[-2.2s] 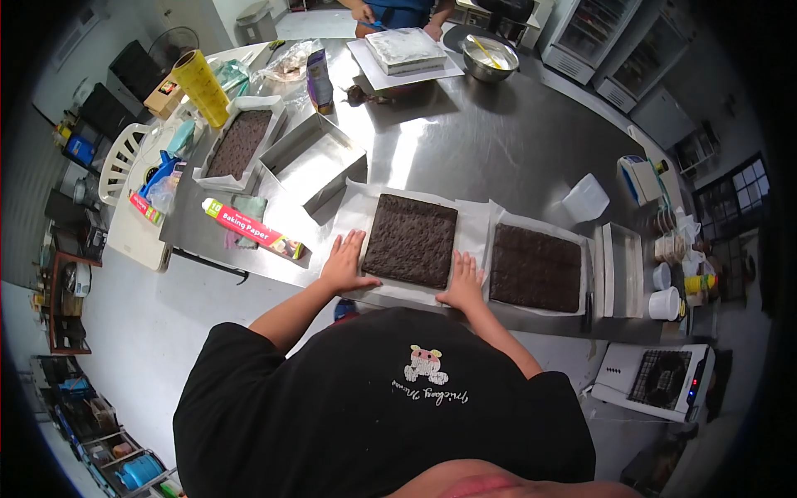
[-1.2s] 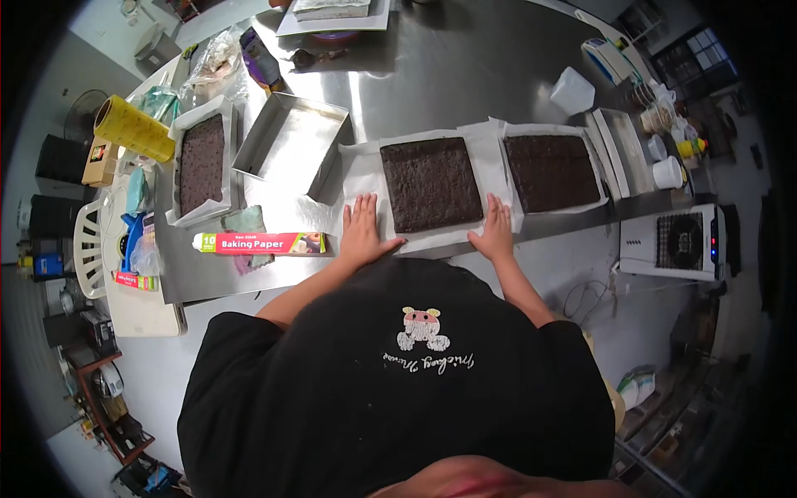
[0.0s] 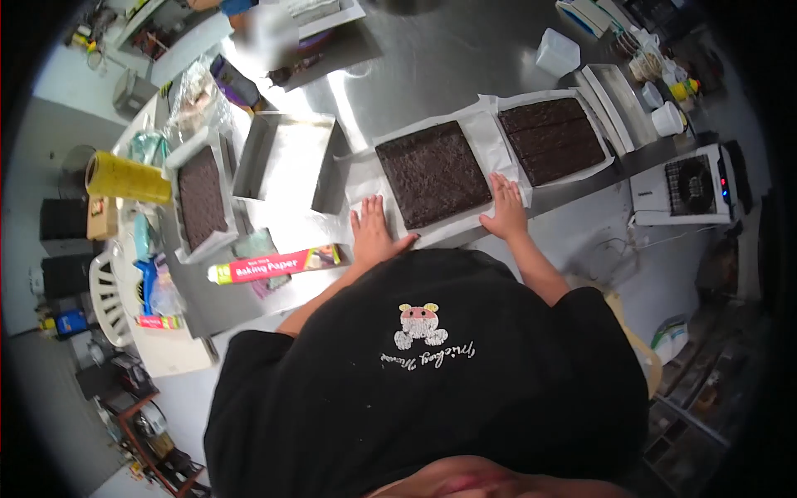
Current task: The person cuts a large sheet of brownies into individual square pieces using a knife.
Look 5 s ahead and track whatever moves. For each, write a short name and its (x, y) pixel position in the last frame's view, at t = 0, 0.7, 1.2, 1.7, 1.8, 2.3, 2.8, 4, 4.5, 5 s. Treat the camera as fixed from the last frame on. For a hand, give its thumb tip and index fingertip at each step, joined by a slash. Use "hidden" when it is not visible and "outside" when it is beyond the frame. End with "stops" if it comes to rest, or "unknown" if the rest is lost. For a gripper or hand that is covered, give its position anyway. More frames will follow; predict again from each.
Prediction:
long knife with black handle: (603, 132) (603, 132) (603, 132) (603, 132) (603, 132) (603, 132) (602, 127) (613, 124) (611, 148) (437, 186)
left hand: (414, 238)/(376, 198) (417, 242)/(377, 203) (410, 243)/(375, 202) (412, 237)/(378, 199) (410, 236)/(377, 200) (418, 233)/(370, 214) unknown
right hand: (483, 215)/(494, 175) (483, 221)/(495, 180) (482, 222)/(494, 180) (483, 216)/(496, 175) (488, 215)/(503, 174) (627, 162)/(633, 147) (613, 161)/(612, 144) (623, 162)/(625, 139) (610, 182)/(618, 158) (472, 241)/(459, 207)

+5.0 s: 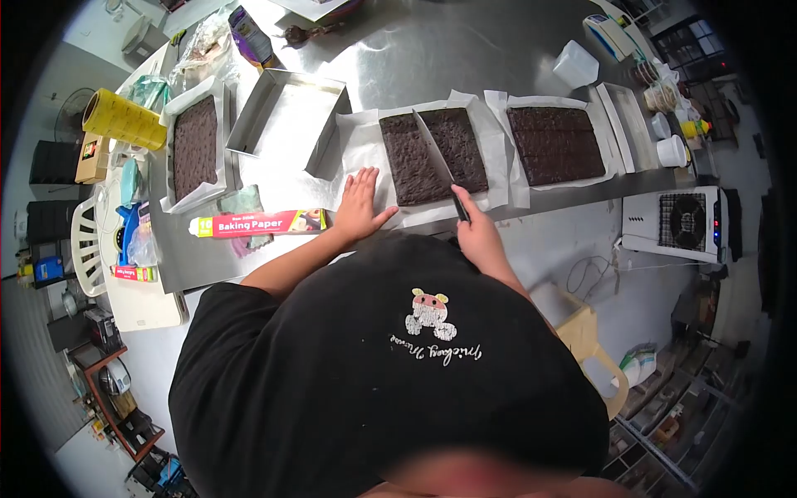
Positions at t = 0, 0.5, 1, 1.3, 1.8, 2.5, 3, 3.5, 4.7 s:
long knife with black handle: (440, 163) (421, 160) (420, 160) (422, 161) (440, 169) (431, 160) (429, 158) (459, 152) (456, 156)
right hand: (465, 226)/(457, 189) (440, 219)/(433, 181) (437, 218)/(431, 180) (439, 217)/(432, 180) (455, 229)/(452, 192) (446, 216)/(442, 180) (447, 214)/(441, 179) (470, 209)/(469, 172) (466, 213)/(465, 176)

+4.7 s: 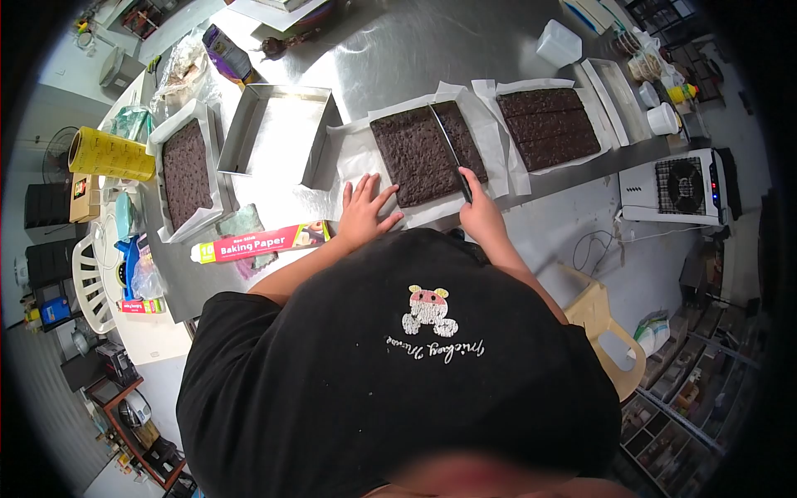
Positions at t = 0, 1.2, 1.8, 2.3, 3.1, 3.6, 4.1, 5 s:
long knife with black handle: (452, 151) (431, 154) (440, 131) (463, 132) (447, 154) stops
right hand: (470, 207)/(464, 170) (455, 207)/(453, 169) (497, 147)/(473, 129) (498, 185)/(489, 151) (466, 209)/(460, 175) stops

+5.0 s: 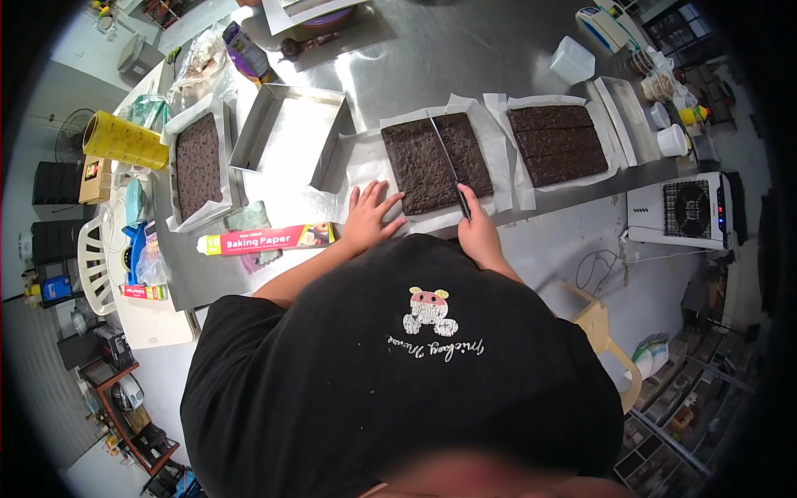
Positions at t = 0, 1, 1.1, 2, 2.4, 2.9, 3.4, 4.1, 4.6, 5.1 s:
long knife with black handle: (451, 164) (453, 164) (453, 164) (484, 162) (562, 166) (577, 158) (587, 156) stops
right hand: (467, 221)/(462, 187) (468, 219)/(465, 185) (468, 219)/(465, 186) (493, 217)/(495, 182) (557, 215)/(567, 186) (574, 207)/(582, 178) (587, 201)/(593, 174) (592, 203)/(598, 178) stops

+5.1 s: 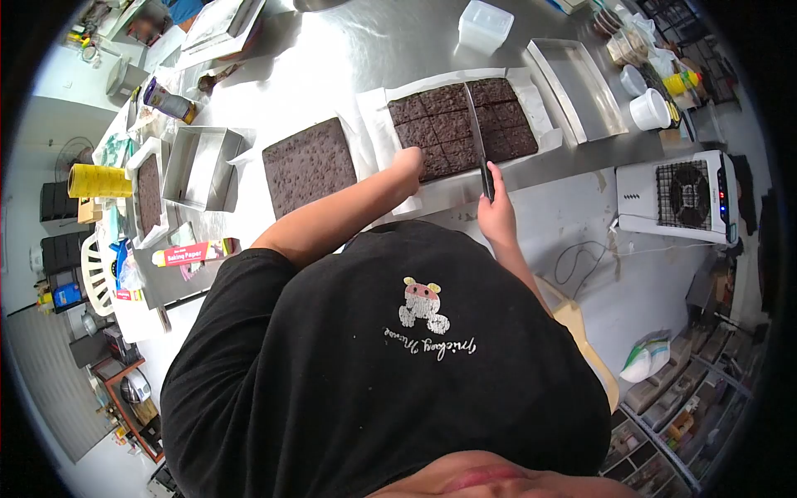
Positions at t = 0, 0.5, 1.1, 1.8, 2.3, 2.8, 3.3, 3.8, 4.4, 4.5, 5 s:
long knife with black handle: (479, 142) (480, 142) (480, 141) (474, 134) (437, 129) (377, 146) (355, 143) (318, 145) (312, 148) (311, 148) (299, 172)
square brownie piece: (432, 162) (431, 163) (433, 161) (405, 159) (269, 166) (268, 161) stops
left hand: (428, 157)/(423, 160) (425, 158)/(414, 159) (432, 154)/(424, 158) (398, 159)/(391, 149) (265, 160)/(268, 157) (262, 153)/(268, 146) (271, 152)/(273, 142) (267, 158)/(265, 135) (274, 176)/(254, 133) (274, 176)/(253, 134) (261, 183)/(252, 159)
right hand: (485, 197)/(492, 163) (486, 197)/(493, 164) (486, 196)/(493, 163) (483, 190)/(488, 156) (448, 191)/(453, 155) (384, 210)/(390, 174) (358, 208)/(365, 173) (329, 212)/(330, 173) (323, 211)/(323, 174) (323, 211)/(323, 174) (319, 224)/(313, 193)

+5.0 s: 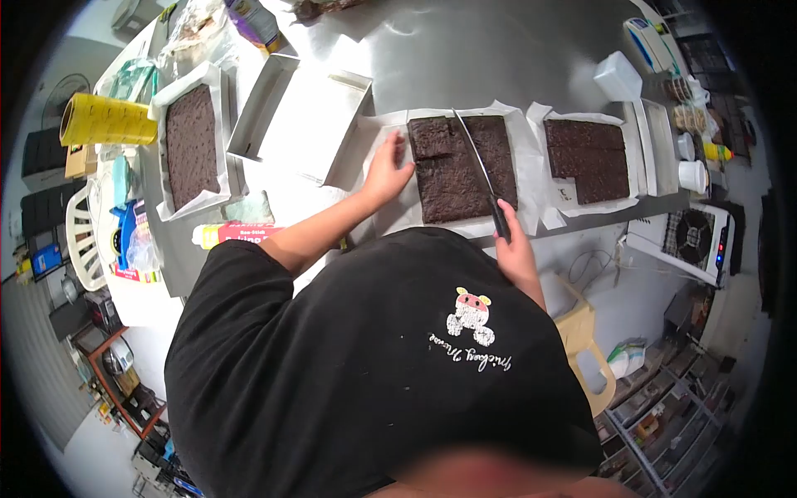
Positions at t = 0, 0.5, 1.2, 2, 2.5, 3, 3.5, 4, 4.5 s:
long knife with black handle: (482, 173) (482, 183) (477, 178) (471, 177) (470, 176) (471, 177) stops
left hand: (410, 164)/(398, 130) (422, 167)/(409, 134) stops
right hand: (501, 238)/(501, 203) (504, 251)/(502, 214) (497, 243)/(495, 204) (493, 242)/(490, 204) (492, 241)/(489, 202) (491, 243)/(489, 204) (489, 245)/(489, 207) (487, 243)/(487, 206) (480, 245)/(484, 208)

